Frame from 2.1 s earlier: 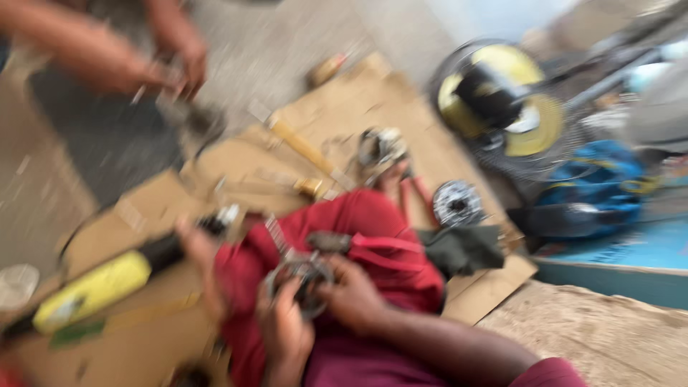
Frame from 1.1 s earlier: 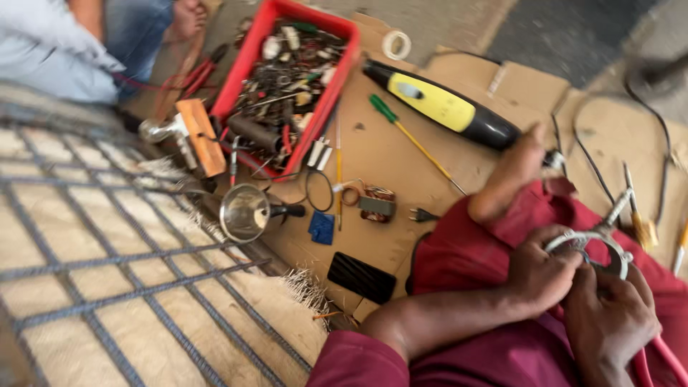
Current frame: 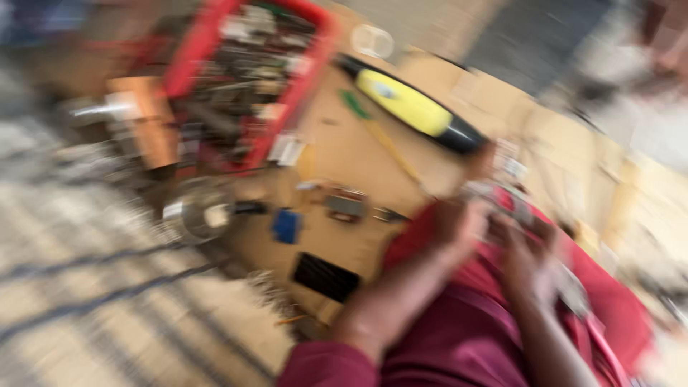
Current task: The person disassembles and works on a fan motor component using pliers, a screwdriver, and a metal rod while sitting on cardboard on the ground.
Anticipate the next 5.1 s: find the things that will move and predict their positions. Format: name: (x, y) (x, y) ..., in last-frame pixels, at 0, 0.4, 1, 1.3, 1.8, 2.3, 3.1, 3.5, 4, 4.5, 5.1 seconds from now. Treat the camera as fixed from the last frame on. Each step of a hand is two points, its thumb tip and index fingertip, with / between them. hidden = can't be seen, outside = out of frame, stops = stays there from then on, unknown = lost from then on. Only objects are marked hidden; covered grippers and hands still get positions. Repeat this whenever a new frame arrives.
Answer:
gray metal motor end bracket with protruding rod: (497, 206) (469, 204) (469, 202) (470, 203) (486, 173) (512, 136) (487, 201) (478, 196) (478, 201) stops
small dark metal bushing retainer ring: hidden (468, 201) (469, 203) (471, 205) hidden hidden (486, 200) (477, 196) stops
left hand: (489, 198)/(497, 190) (464, 193)/(461, 182) (467, 190)/(464, 185) (468, 191)/(463, 187) (495, 173)/(495, 165) (510, 131)/(512, 122) (482, 192)/(487, 188) (469, 191)/(471, 185) (468, 197)/(467, 187) stops
right hand: (511, 228)/(520, 220) (482, 204)/(481, 193) (482, 195)/(487, 195) (482, 194)/(489, 194) (491, 191)/(489, 187) (517, 148)/(516, 135) (483, 212)/(498, 188) (483, 205)/(486, 187) (488, 205)/(486, 193) (484, 206)/(482, 195) (481, 213)/(486, 198)

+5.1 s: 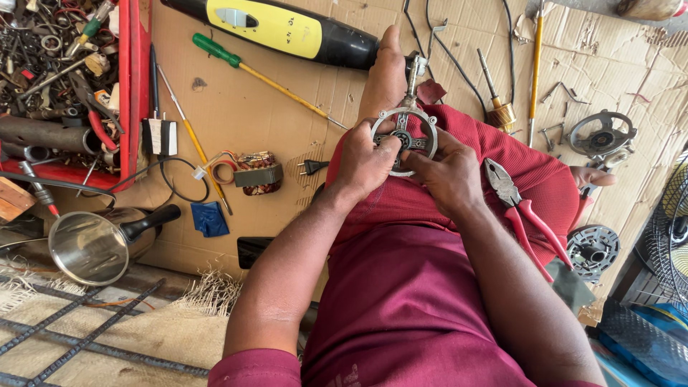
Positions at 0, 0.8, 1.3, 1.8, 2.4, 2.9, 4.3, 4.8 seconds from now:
gray metal motor end bracket with protruding rod: (404, 141) (437, 119) (438, 106) (406, 126) (405, 138) (407, 142) (406, 142) (398, 147)
small dark metal bushing retainer ring: (401, 140) (426, 121) (426, 106) (401, 127) (400, 135) (402, 140) (422, 138) (435, 150)
left hand: (392, 138)/(390, 125) (427, 124)/(423, 65) (429, 114)/(422, 90) (394, 127)/(392, 113) (389, 137)/(400, 128) (388, 137)/(393, 136) (399, 147)/(403, 137) (391, 152)/(393, 136)
right hand: (406, 153)/(411, 134) (431, 133)/(440, 115) (429, 125)/(447, 105) (407, 138)/(418, 116) (407, 145)/(418, 122) (409, 147)/(416, 121) (430, 143)/(435, 139) (452, 155)/(450, 143)

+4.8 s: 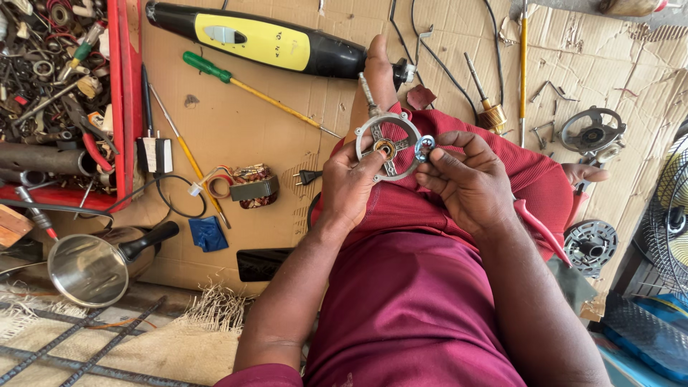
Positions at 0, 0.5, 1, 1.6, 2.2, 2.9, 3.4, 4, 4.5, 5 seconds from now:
small dark metal bushing retainer ring: (425, 148) (427, 157) (427, 161) (429, 146) (425, 135) (391, 147) stops
left hand: (381, 151)/(383, 135) (386, 149)/(386, 135) (385, 149)/(384, 131) (398, 163)/(391, 135) (400, 171)/(391, 138) (399, 173)/(393, 145) (397, 171)/(392, 146) (392, 170)/(389, 144) stops
right hand: (442, 152)/(440, 140) (438, 153)/(432, 138) (430, 170)/(428, 142) (441, 150)/(440, 131) (437, 137)/(434, 123) (403, 147)/(399, 136) (398, 153)/(395, 136) (403, 151)/(394, 139) (399, 148)/(393, 137) (397, 147)/(394, 137)

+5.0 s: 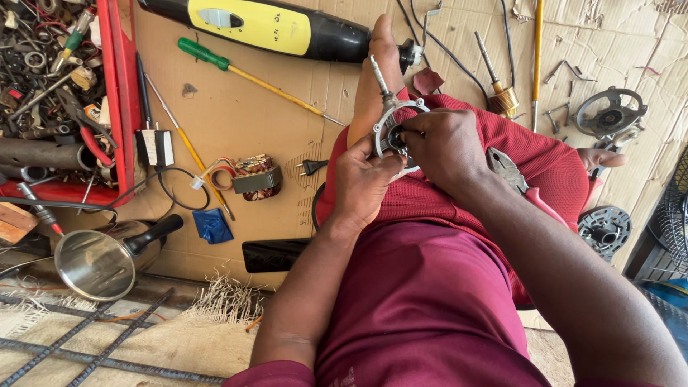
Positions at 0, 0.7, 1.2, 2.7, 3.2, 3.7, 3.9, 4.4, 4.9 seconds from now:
left hand: (401, 159)/(398, 136) (402, 155)/(402, 136) (396, 153)/(398, 135) (390, 143)/(397, 130) (390, 144)/(397, 132) (387, 151)/(395, 127) (388, 149)/(396, 128) (385, 149)/(392, 128) (393, 145)/(399, 125)
right hand: (406, 136)/(403, 126) (408, 131)/(404, 123) (405, 134)/(402, 127) (403, 135)/(395, 129) (403, 137)/(395, 130) (412, 137)/(398, 135) (413, 136)/(395, 132) (411, 139)/(389, 131) (410, 140)/(395, 131)

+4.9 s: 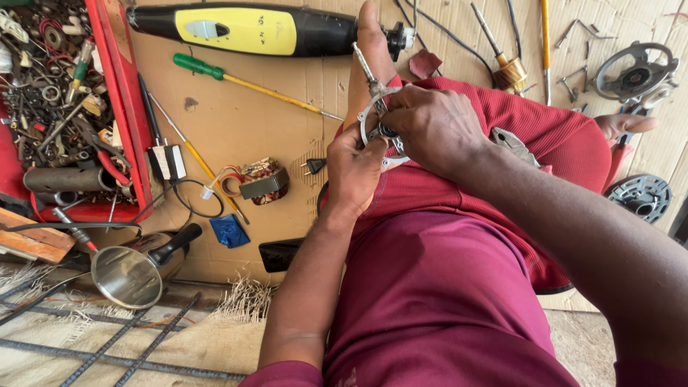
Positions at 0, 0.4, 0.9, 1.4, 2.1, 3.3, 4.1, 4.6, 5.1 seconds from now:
gray metal motor end bracket with protruding rod: (389, 127) (389, 137) (371, 182) (385, 204) (413, 206) (451, 200) (451, 198) (450, 201) (444, 203)
small dark metal bushing retainer ring: (388, 128) hidden hidden hidden hidden (446, 195) (445, 194) (445, 198) (439, 198)
left hand: (385, 137)/(390, 116) (383, 146)/(384, 128) (387, 100)/(388, 86) (389, 91)/(391, 80) (426, 183)/(425, 172) (441, 189)/(436, 194) (437, 198)/(437, 174) (446, 202)/(442, 183) (446, 202)/(438, 184)
right hand: (400, 129)/(383, 123) (393, 148)/(380, 144) (381, 196)/(397, 170) (384, 215)/(381, 204) (424, 215)/(424, 200) (455, 199)/(449, 185) (458, 198)/(451, 177) (456, 202)/(451, 186) (450, 205)/(449, 189)

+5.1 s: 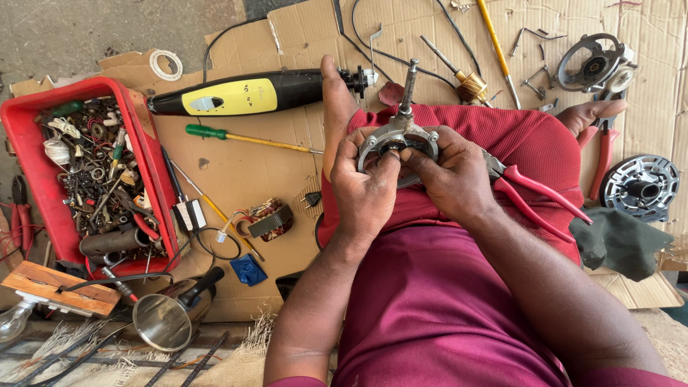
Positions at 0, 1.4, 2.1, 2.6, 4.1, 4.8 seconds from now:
gray metal motor end bracket with protruding rod: (399, 154) (386, 155) (392, 166) (429, 144) outside outside
small dark metal bushing retainer ring: (393, 151) (389, 149) hidden hidden outside outside
left hand: (397, 151)/(386, 136) (379, 141)/(384, 132) (389, 145)/(392, 144) (427, 125)/(423, 126) outside outside
right hand: (406, 156)/(405, 143) (396, 179)/(401, 119) (400, 157)/(401, 148) (436, 140)/(434, 131) outside outside

